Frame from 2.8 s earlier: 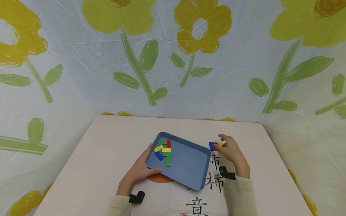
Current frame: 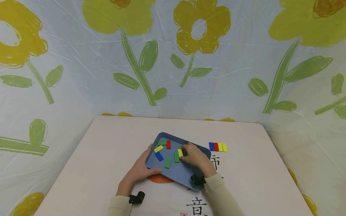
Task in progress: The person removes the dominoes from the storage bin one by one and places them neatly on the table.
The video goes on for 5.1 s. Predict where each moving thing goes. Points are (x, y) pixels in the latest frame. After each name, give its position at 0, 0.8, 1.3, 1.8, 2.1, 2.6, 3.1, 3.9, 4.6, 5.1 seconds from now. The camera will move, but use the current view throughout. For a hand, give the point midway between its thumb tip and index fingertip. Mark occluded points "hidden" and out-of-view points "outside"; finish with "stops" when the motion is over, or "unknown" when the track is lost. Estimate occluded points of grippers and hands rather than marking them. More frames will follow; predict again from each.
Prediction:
yellow domino: (180, 152) (192, 150) (211, 143) (227, 145) (229, 147) stops
right hand: (180, 155) (192, 152) (212, 144) (229, 147) (231, 149) (232, 149) (231, 149) (218, 141) (181, 150) (178, 155)

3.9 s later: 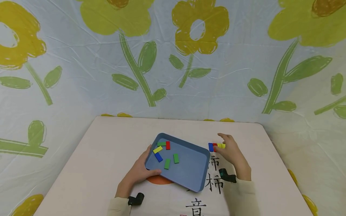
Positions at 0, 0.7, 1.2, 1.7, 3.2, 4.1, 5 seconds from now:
green domino: (176, 158) (176, 158) (175, 158) (176, 158) (176, 159) (178, 158) (193, 152)
right hand: (217, 141) (180, 151) (177, 155) (176, 156) (176, 161) (178, 161) (192, 154)

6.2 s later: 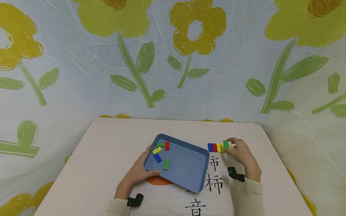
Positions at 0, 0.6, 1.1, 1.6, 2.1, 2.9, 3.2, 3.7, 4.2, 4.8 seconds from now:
green domino: (226, 145) (233, 148) stops
right hand: (227, 146) (234, 150) (235, 150) (235, 149) (210, 143) (172, 161) (169, 167) (173, 165) (176, 161) (172, 162)

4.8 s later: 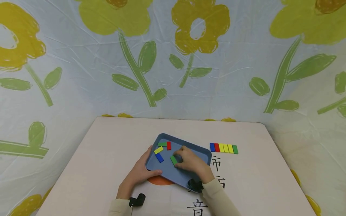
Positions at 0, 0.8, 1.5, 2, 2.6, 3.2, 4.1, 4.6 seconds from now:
green domino: (174, 160) (183, 154) (207, 143) (230, 142) (240, 146) (241, 148) stops
right hand: (174, 162) (183, 156) (209, 144) (232, 143) (242, 148) (243, 150) stops

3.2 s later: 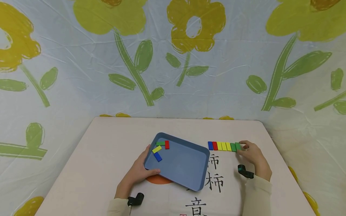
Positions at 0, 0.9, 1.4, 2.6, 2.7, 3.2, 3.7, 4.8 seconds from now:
right hand: (240, 148) (240, 149) (240, 149) (205, 144) (199, 145) (176, 147) (166, 146) (169, 151)

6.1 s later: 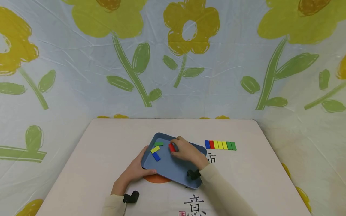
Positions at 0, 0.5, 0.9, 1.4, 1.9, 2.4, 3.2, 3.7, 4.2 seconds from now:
red domino: (171, 148) (190, 144) (207, 140) (225, 145) (238, 145) stops
right hand: (171, 149) (190, 145) (208, 142) (226, 147) (239, 148) (239, 148) (238, 147) (219, 136) (184, 143)

